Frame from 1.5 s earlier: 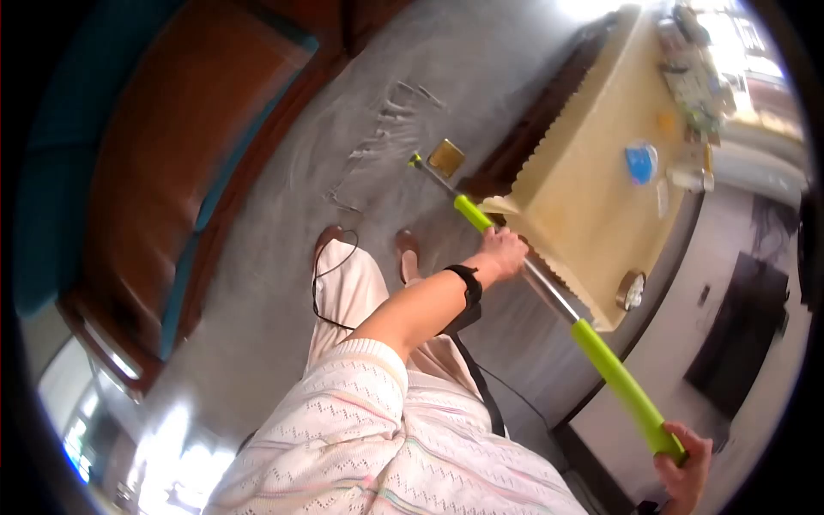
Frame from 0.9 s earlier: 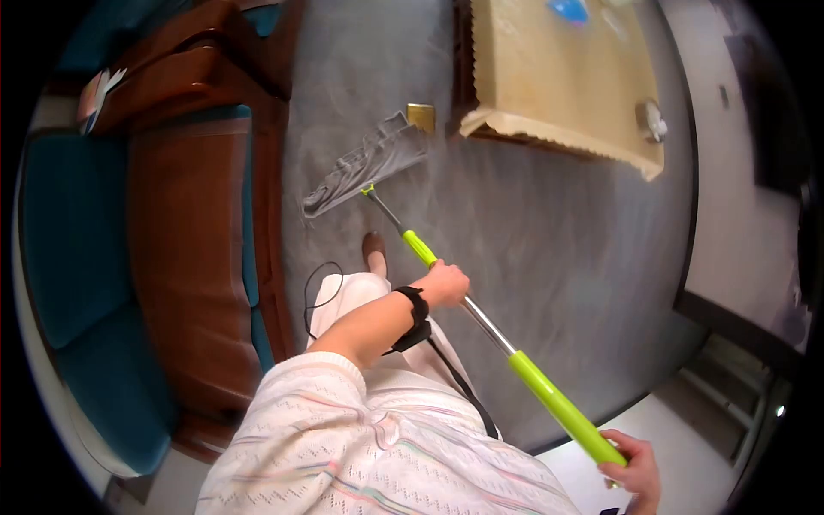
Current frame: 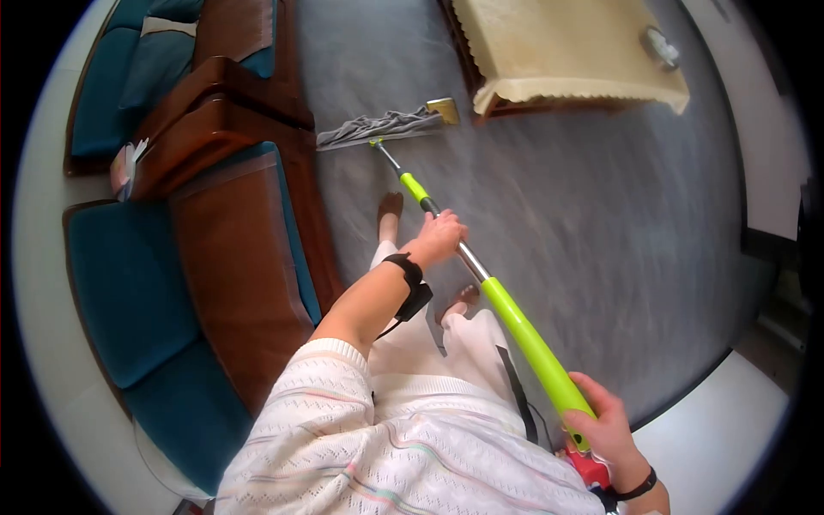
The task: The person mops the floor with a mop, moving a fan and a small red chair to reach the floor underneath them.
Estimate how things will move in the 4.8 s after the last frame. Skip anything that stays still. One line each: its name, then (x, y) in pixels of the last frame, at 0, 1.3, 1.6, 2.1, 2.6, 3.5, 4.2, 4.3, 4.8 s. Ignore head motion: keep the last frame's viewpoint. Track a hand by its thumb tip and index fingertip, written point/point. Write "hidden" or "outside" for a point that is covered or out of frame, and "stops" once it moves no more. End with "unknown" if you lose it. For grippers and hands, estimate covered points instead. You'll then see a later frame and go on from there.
flat mop with lime-green handle: (461, 248) (405, 86) (379, 102) outside outside outside hidden hidden hidden
left hand: (451, 246)/(458, 239) (416, 110)/(419, 110) (387, 120)/(389, 120) (398, 3)/(402, 2) outside outside outside outside outside
right hand: (565, 412)/(569, 375) (534, 172)/(556, 169) (413, 275)/(465, 218) outside outside unknown

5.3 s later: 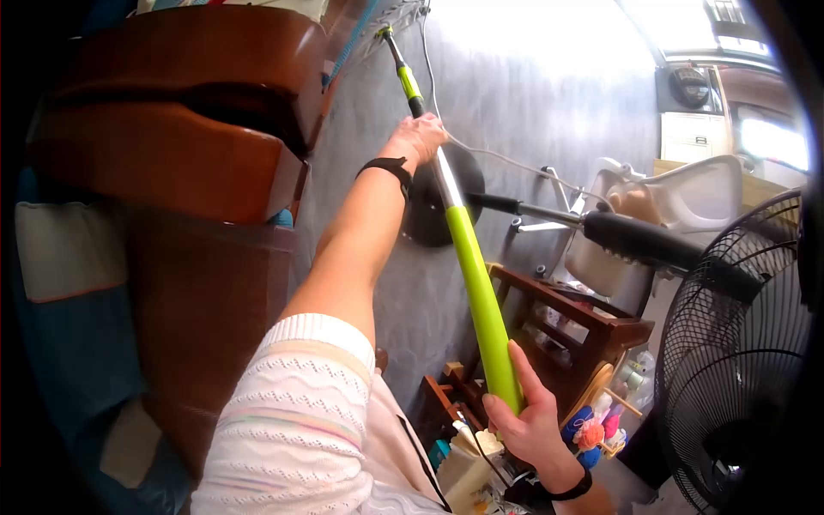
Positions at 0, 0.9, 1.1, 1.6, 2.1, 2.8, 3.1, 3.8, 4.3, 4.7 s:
flat mop with lime-green handle: (440, 160) (497, 435) (507, 459) (529, 474) (522, 480) (512, 485) (522, 479) (556, 417) (551, 435) (532, 450)
left hand: (429, 143)/(437, 142) (481, 395)/(482, 393) (488, 428)/(488, 426) (511, 454)/(513, 453) (499, 462)/(501, 460) (493, 467)/(492, 466) (509, 462)/(507, 461) (522, 382)/(523, 384) (514, 406)/(517, 408) (490, 423)/(489, 423)
right hand: (489, 397)/(513, 343) outside/(559, 505) outside outside outside outside outside (558, 509)/(568, 493) outside/(562, 513) outside

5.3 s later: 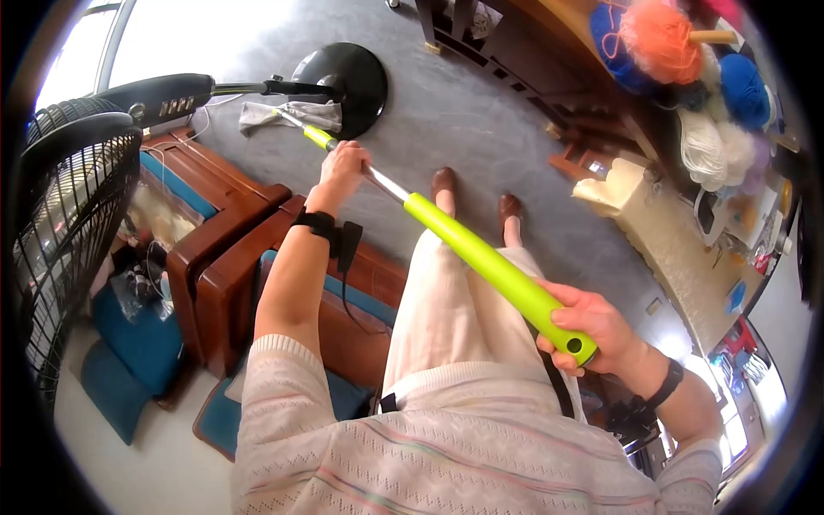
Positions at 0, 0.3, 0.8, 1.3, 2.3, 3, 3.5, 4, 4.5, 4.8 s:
flat mop with lime-green handle: (373, 175) (351, 160) (460, 215) (551, 200) (385, 90) (445, 85) (526, 135) (596, 272) (555, 291) (534, 296)
left hand: (363, 163)/(366, 161) (338, 148)/(343, 145) (439, 205)/(443, 197) (530, 181)/(536, 174) (376, 97)/(367, 77) (426, 81)/(420, 61) (510, 131)/(505, 106) (578, 249)/(571, 232) (539, 259)/(536, 248) (518, 265)/(515, 258)
right hand: (554, 314)/(526, 284) (508, 299)/(486, 268) (627, 358)/(615, 319) (713, 390)/(718, 346) (555, 170)/(527, 131) (581, 200)/(569, 164) (665, 309)/(662, 269) (705, 410)/(710, 375) (695, 408)/(696, 368) (669, 407)/(666, 364)

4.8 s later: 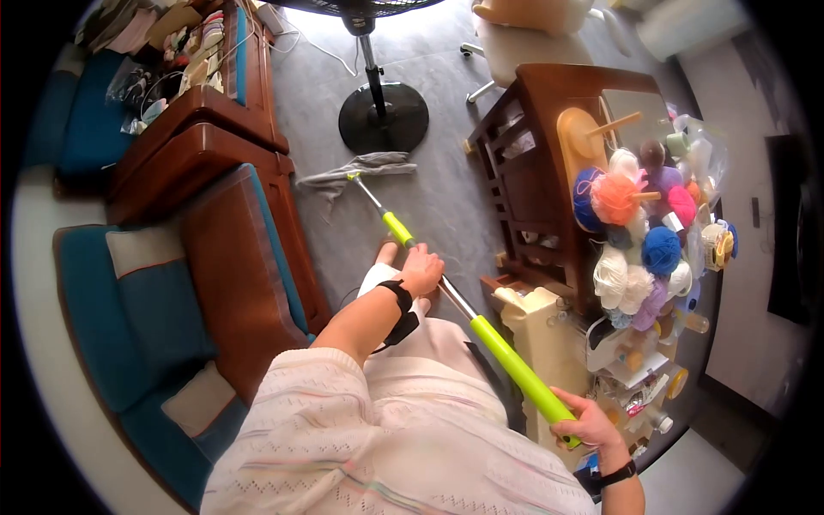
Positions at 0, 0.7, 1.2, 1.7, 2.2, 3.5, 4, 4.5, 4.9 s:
flat mop with lime-green handle: (444, 285) (453, 255) (427, 224) (458, 263) (446, 257) (496, 199) (479, 122) (434, 114) (454, 125)
left hand: (434, 272)/(432, 269) (440, 250)/(442, 247) (416, 221)/(419, 218) (440, 255)/(445, 251) (428, 252)/(434, 250) (482, 202)/(490, 197) (464, 138)/(472, 120) (422, 127)/(426, 111) (440, 135)/(449, 115)
right hand: (554, 427)/(551, 389) (578, 423)/(552, 419) (535, 394)/(508, 360) (580, 467)/(557, 418) (561, 444)/(544, 394) (614, 387)/(614, 328) (576, 244)/(565, 191) (491, 218)/(489, 174) (503, 233)/(507, 196)

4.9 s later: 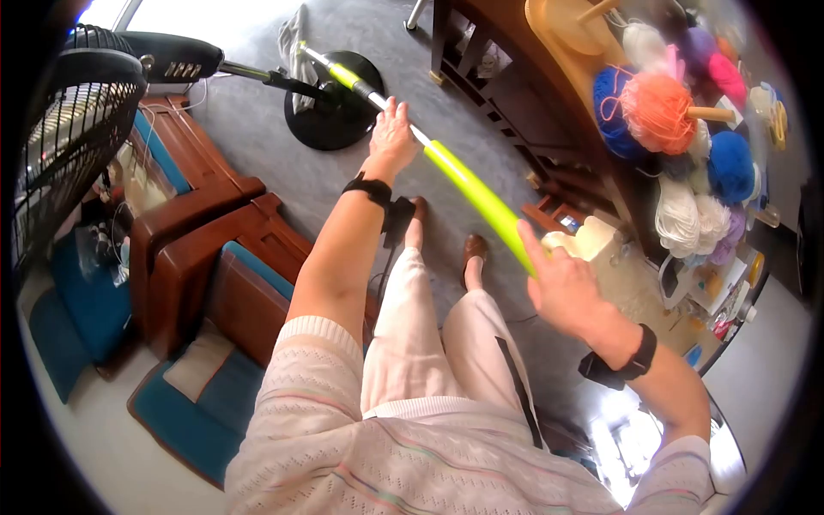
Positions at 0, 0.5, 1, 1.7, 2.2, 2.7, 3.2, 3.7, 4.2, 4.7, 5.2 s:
flat mop with lime-green handle: (412, 130) (472, 137) (533, 284) (573, 386) (402, 310) (467, 149) (535, 161) (465, 151) (472, 113) (520, 117) (475, 102)
black pedestal fan: (197, 61) (197, 61) (197, 61) (197, 61) (197, 61) (197, 61) (186, 127) (167, 130) (116, 124) (106, 124) (112, 99)
left hand: (406, 132)/(403, 100) (462, 131)/(462, 106) (522, 270)/(518, 240) (450, 282)/(435, 238) (170, 197)/(158, 175) (84, 224)/(68, 196) (64, 289)/(43, 245) (60, 282)/(41, 251) (40, 229)/(37, 226) (40, 222)/(36, 222) (161, 185)/(158, 173)
right hand: (533, 275)/(524, 222) (600, 307)/(590, 246) (625, 431)/(626, 393) (696, 478)/(717, 451) unknown

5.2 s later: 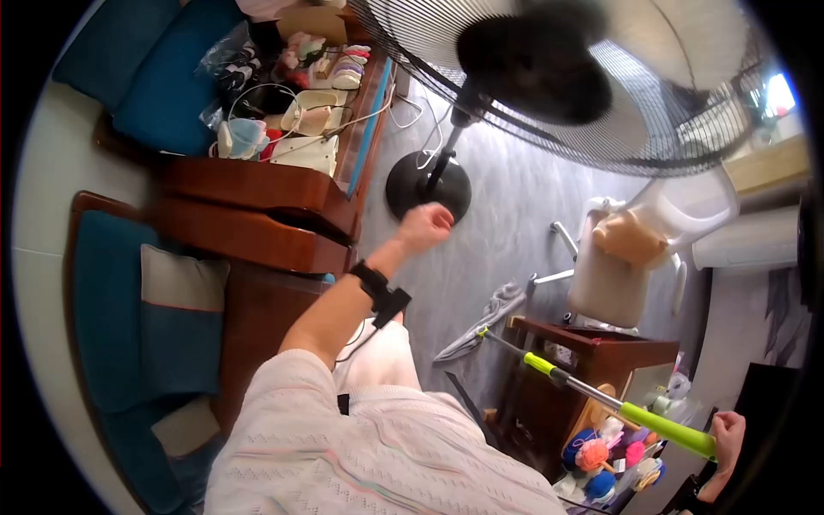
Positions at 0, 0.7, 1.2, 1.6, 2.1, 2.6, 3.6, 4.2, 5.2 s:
flat mop with lime-green handle: (577, 384) (535, 467) (533, 449) (551, 352) (529, 306) (503, 395) (461, 399) (445, 494) (429, 471)
left hand: (446, 228)/(450, 218) (523, 463)/(524, 461) (519, 439)/(525, 440) (532, 343)/(536, 345) (509, 296)/(516, 297) (490, 378)/(491, 376) (448, 383)/(452, 386) (441, 480)/(441, 479) (418, 458)/(419, 456)
right hand: (719, 415)/(718, 417) outside outside (578, 450)/(581, 437) (528, 402)/(532, 389) (486, 486)/(492, 472) (461, 498)/(466, 480) outside outside

